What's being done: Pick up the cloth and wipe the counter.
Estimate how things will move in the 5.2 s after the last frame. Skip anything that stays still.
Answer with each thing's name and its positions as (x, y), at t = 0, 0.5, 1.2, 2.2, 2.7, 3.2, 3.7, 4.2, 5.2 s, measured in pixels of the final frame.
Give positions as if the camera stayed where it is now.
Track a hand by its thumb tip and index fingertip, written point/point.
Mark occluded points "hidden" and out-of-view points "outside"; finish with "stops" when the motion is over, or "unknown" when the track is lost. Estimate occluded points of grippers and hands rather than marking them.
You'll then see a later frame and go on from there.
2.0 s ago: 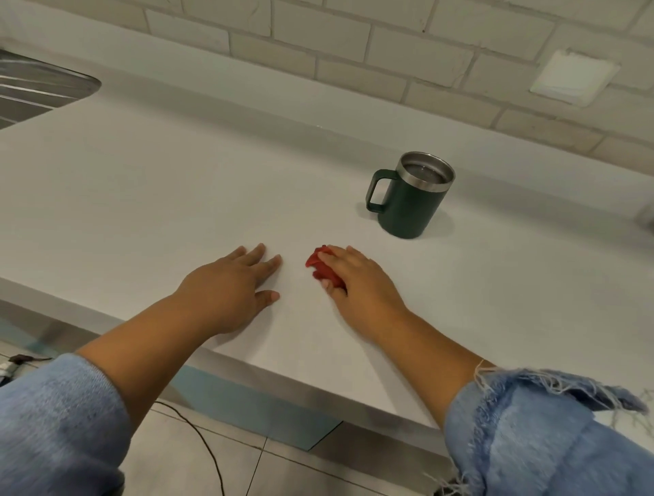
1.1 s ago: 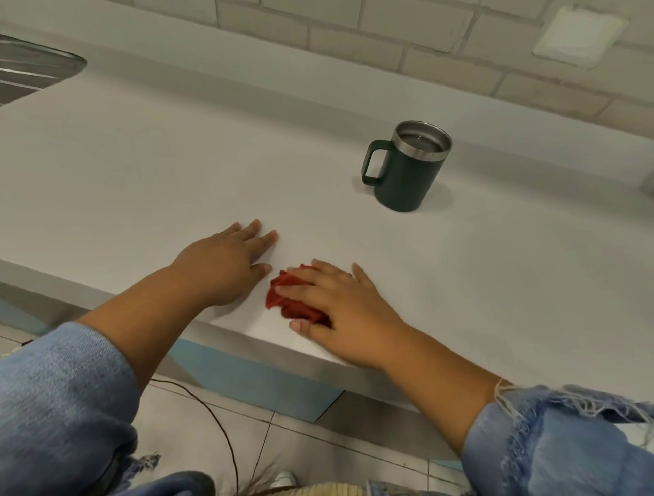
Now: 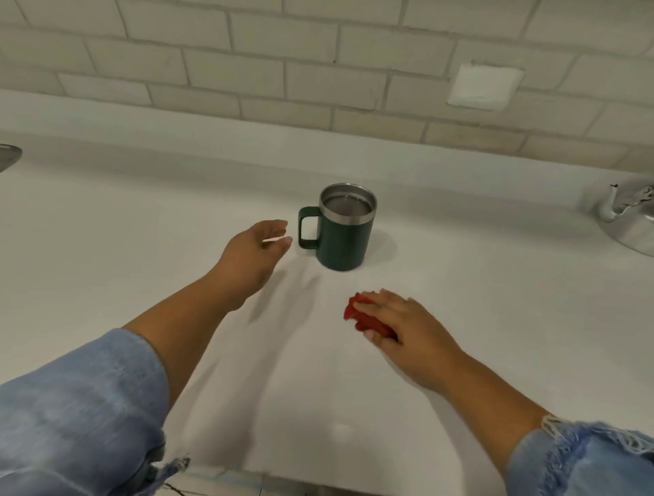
red cloth: (366, 316) (395, 276) (352, 238) (386, 237) (384, 236) (348, 275) (339, 281) (284, 251) (285, 317)
green mug with steel rim: (344, 228) (345, 226) (315, 196) (333, 191) (345, 194) (353, 208) stops
left hand: (289, 236)/(287, 221) (314, 198)/(316, 219) (279, 176)/(283, 195) (299, 172)/(304, 190) (313, 173)/(317, 191) (322, 186)/(325, 205) (325, 186)/(330, 205) (143, 228)/(167, 237) (161, 312)/(171, 283)
right hand: (364, 330)/(353, 300) (393, 284)/(384, 262) (349, 247)/(344, 230) (378, 231)/(365, 211) (382, 243)/(378, 229) (343, 262)/(338, 238) (334, 281)/(342, 257) (283, 247)/(283, 224) (278, 295)/(259, 273)

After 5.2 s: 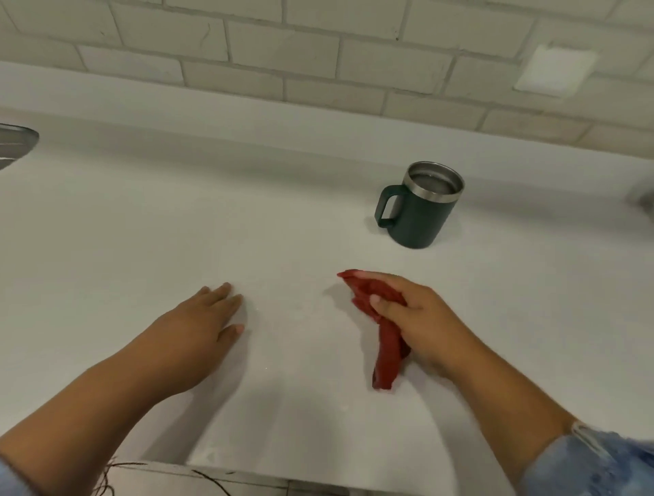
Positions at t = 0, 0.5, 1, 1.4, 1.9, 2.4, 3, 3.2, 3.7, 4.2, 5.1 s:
red cloth: (384, 325) (504, 389) (366, 365) (303, 344) (179, 324) (125, 322) (194, 361) (182, 346) (156, 304) (77, 272) (89, 215)
left hand: (241, 318)/(242, 285) (244, 316)/(247, 285) (143, 379)/(127, 335) (136, 382)/(129, 328) (102, 376)/(120, 321) (86, 295)/(81, 231) (175, 364)/(191, 308) (195, 385)/(216, 330) (134, 316)/(161, 289) (61, 293)/(66, 264) (100, 235)/(106, 214)
right hand: (372, 301)/(352, 278) (492, 384)/(489, 346) (376, 323)/(368, 294) (296, 331)/(315, 291) (171, 313)/(186, 275) (113, 254)/(72, 253) (235, 327)/(218, 313) (259, 329)/(257, 311) (262, 330)/(262, 308) stops

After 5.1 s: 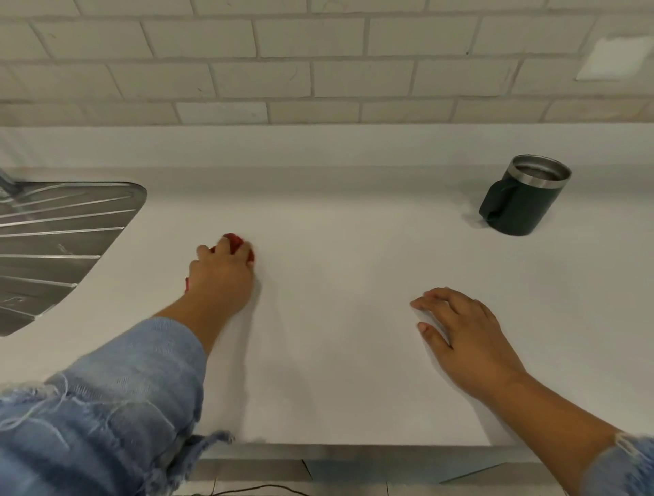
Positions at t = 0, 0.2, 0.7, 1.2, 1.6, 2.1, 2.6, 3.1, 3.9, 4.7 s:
red cloth: (231, 248) (287, 248) (198, 235) (352, 293) (273, 301) (258, 307) (135, 254) (188, 239) (304, 218) (151, 199)
left hand: (245, 265)/(240, 246) (295, 268)/(296, 256) (209, 249)/(208, 235) (352, 321)/(364, 284) (280, 337)/(283, 297) (287, 330)/(292, 293) (150, 268)/(154, 245) (195, 256)/(202, 235) (320, 231)/(329, 213) (160, 216)/(158, 209)
right hand: (427, 324)/(415, 304) (426, 324)/(415, 304) (426, 324)/(414, 303) (426, 324)/(414, 303) (428, 324)/(415, 303) (360, 301)/(352, 280) (322, 299)/(312, 278) (321, 298)/(311, 276) (328, 271)/(324, 253) (329, 269)/(325, 251)

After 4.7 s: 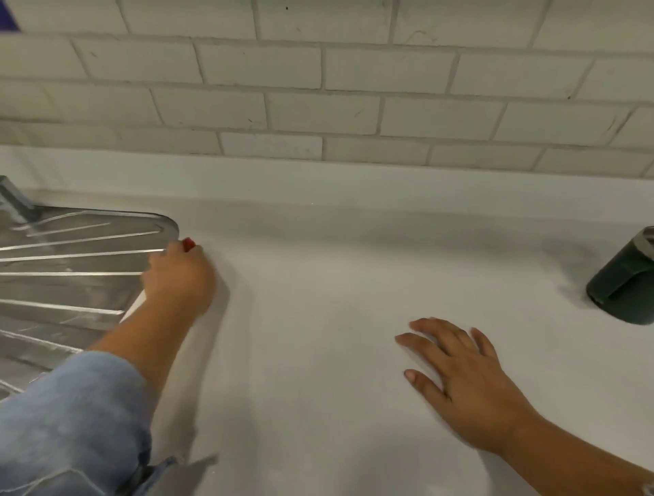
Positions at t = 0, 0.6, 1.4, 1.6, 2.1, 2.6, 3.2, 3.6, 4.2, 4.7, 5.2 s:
red cloth: (186, 246) (197, 348) (561, 495) (434, 444) (133, 396) outside (157, 379) (364, 360) (420, 347) (406, 358) (449, 259)
left hand: (195, 268)/(191, 258) (211, 385)/(214, 346) outside/(591, 491) outside/(448, 438) (150, 432)/(155, 389) outside (152, 330)/(176, 314) (386, 294)/(410, 261) (386, 292)/(407, 274) (398, 329)/(388, 303) (398, 299)/(406, 285)
right hand: (416, 367)/(401, 333) (413, 350)/(399, 323) (605, 415)/(584, 375) (608, 415)/(585, 375) (496, 434)/(474, 391) (387, 493)/(358, 437) (380, 467)/(360, 423) (398, 360)/(400, 297) (471, 290)/(470, 292) (405, 339)/(410, 328) (483, 224)/(460, 221)

